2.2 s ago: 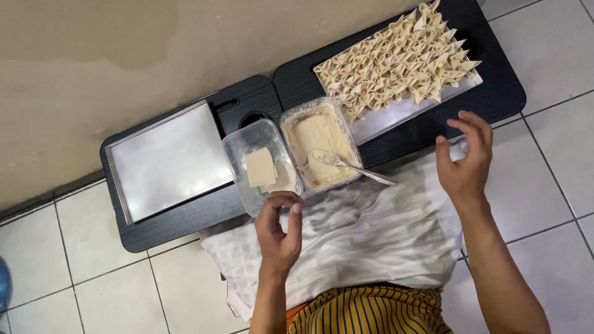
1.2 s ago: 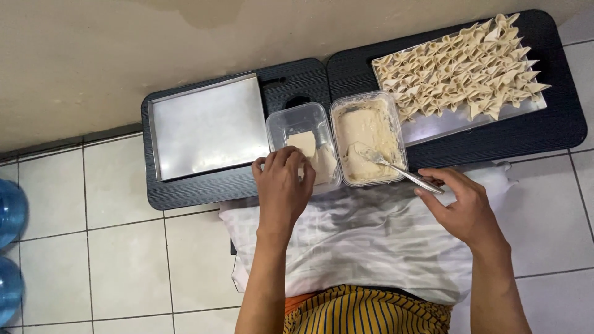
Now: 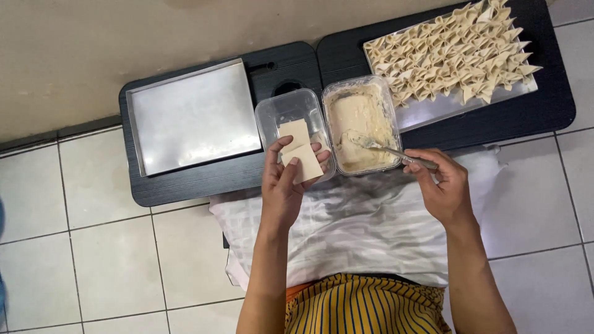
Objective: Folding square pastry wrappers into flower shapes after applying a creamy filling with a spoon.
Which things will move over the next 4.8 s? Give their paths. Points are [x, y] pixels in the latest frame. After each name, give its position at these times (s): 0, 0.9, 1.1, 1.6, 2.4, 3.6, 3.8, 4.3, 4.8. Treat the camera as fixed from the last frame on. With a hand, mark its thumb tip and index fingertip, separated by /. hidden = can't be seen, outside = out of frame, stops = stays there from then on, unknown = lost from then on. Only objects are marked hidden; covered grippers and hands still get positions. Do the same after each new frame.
metal spoon: [396, 153] [406, 145] [405, 145] [405, 143] [421, 131] [431, 120] [442, 115] [454, 110] [401, 148]
square pastry wrapper: [303, 163] [310, 162] [311, 161] [315, 163] [320, 165] [322, 162] [324, 160] stops
left hand: [294, 159]/[289, 137] [301, 157]/[312, 141] [302, 156]/[316, 141] [306, 156]/[321, 140] [311, 155]/[330, 143] [313, 157]/[328, 164] [313, 157]/[329, 160] [314, 156]/[328, 151] [314, 156]/[338, 151]
right hand: [414, 162]/[407, 154] [426, 137]/[411, 145] [424, 141]/[412, 142] [415, 140]/[408, 143] [441, 123]/[424, 128] [457, 113]/[446, 114] [466, 109]/[455, 110] [485, 101]/[469, 103] [427, 135]/[411, 140]

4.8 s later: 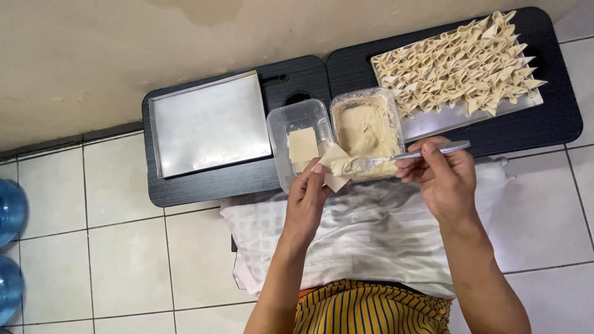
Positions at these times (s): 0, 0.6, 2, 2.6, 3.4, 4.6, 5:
metal spoon: [405, 157] [409, 165] [398, 188] [408, 182] [408, 185] [422, 186] [421, 188]
square pastry wrapper: [334, 166] [328, 163] [319, 159] [315, 159] [329, 162] [323, 163] [330, 163]
left hand: [320, 163]/[344, 159] [315, 170]/[336, 161] [310, 173]/[326, 167] [311, 176]/[332, 171] [316, 173]/[336, 176] [316, 176]/[329, 201] [321, 181]/[331, 188]
right hand: [431, 145]/[415, 150] [434, 170]/[420, 163] [409, 198]/[395, 194] [417, 194]/[407, 175] [422, 198]/[408, 186] [428, 193]/[420, 183] [424, 198]/[417, 182]

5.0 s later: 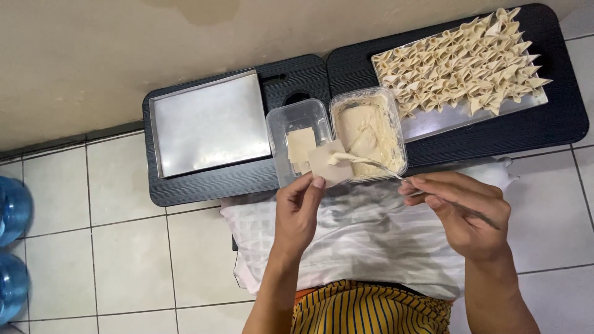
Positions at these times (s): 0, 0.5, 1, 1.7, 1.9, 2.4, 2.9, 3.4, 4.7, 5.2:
metal spoon: [422, 188] [416, 188] [420, 190] [423, 189] [422, 193] [420, 192] [415, 198] [419, 197] stops
square pastry wrapper: [329, 163] [331, 172] [331, 166] [322, 164] [326, 165] [332, 168] [327, 165] [326, 168] [338, 174] [332, 168]
left hand: [320, 182]/[330, 188] [317, 178]/[339, 179] [322, 182]/[340, 175] [311, 178]/[333, 175] [316, 183]/[331, 182] [318, 180]/[336, 183] [313, 178]/[333, 176] [314, 176]/[337, 176] [322, 174]/[328, 202] [316, 174]/[330, 201]
right hand: [425, 199]/[418, 182] [436, 196]/[420, 190] [431, 197]/[423, 185] [429, 202]/[416, 191] [428, 204]/[415, 188] [430, 208]/[418, 190] [426, 214]/[414, 192] [424, 207]/[415, 196] [437, 207]/[420, 199] [428, 210]/[419, 195]

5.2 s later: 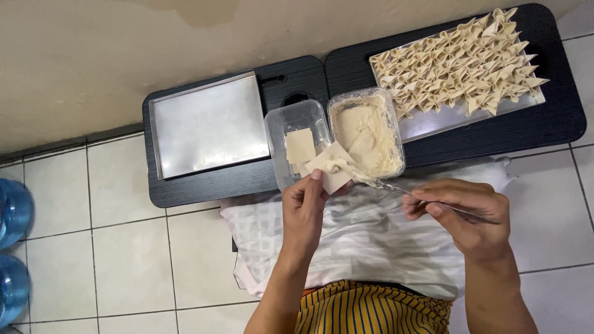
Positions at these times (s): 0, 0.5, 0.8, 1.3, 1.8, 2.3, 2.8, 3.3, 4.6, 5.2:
left hand: [315, 174]/[330, 200] [310, 176]/[336, 180] [319, 182]/[337, 189] [316, 179]/[337, 176] [319, 182]/[339, 177] [323, 181]/[342, 175] [320, 180]/[338, 168] [318, 177]/[341, 173] [316, 173]/[341, 181] [324, 179]/[341, 197]
right hand: [427, 209]/[419, 194] [429, 208]/[422, 195] [430, 209]/[421, 191] [428, 217]/[414, 200] [434, 214]/[415, 192] [429, 207]/[418, 192] [420, 219]/[411, 204] [428, 212]/[422, 199] [442, 204]/[431, 186] [440, 205]/[428, 195]

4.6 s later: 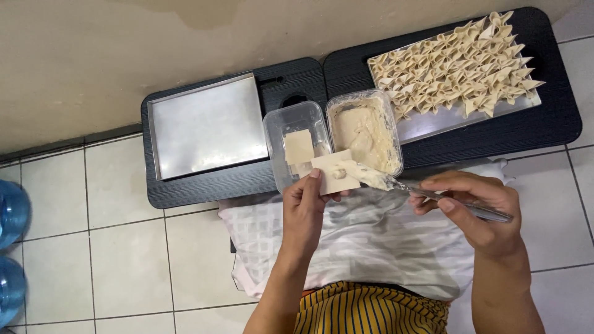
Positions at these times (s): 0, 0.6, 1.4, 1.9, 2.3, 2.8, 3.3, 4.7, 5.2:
metal spoon: [428, 193] [430, 195] [421, 195] [425, 199] [431, 195] [432, 191] [425, 195] [433, 197] [446, 179]
square pastry wrapper: [336, 172] [336, 173] [334, 167] [329, 163] [332, 173] [328, 167] [333, 166] [324, 159] [333, 172]
left hand: [316, 173]/[340, 181] [324, 179]/[341, 197] [324, 180]/[347, 181] [321, 181]/[347, 175] [318, 181]/[342, 173] [310, 171]/[336, 165] [317, 170]/[339, 155] [308, 162]/[329, 154] [315, 170]/[336, 156]
right hand: [441, 204]/[430, 186] [439, 205]/[428, 195] [428, 207]/[419, 190] [437, 217]/[426, 190] [441, 203]/[431, 191] [440, 197]/[428, 186] [432, 204]/[420, 192] [467, 199]/[449, 183] [468, 183]/[456, 169]

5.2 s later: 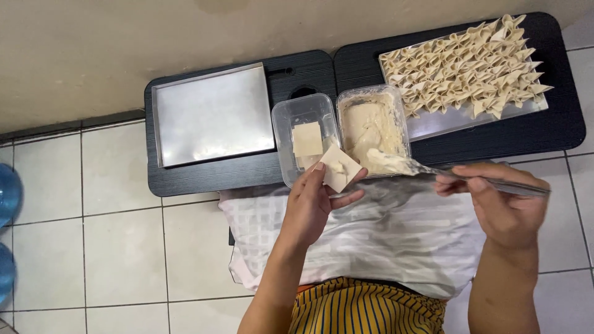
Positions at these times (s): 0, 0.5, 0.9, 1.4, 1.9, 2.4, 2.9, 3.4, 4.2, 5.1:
metal spoon: [459, 177] [414, 156] stops
square pastry wrapper: [339, 168] [347, 175] [345, 174] [350, 182] [352, 182] [354, 186] [356, 179] [356, 179] [362, 179] [363, 188]
left hand: [320, 165]/[341, 153] [329, 170]/[344, 156] [325, 169]/[345, 154] [334, 176]/[353, 180] [359, 216]/[360, 166] [363, 199]/[368, 175] [359, 189]/[363, 179] [365, 184]/[366, 182] [351, 190]/[362, 182] [361, 188]/[363, 195]
right hand: [473, 184]/[462, 170] [418, 155]/[413, 148] [492, 157]/[521, 140] [372, 187]/[367, 185] [370, 181]/[372, 181] [374, 180]/[375, 180] [374, 173]/[376, 175] [374, 171]/[376, 173] [374, 174]/[372, 163] [372, 185]/[371, 167]

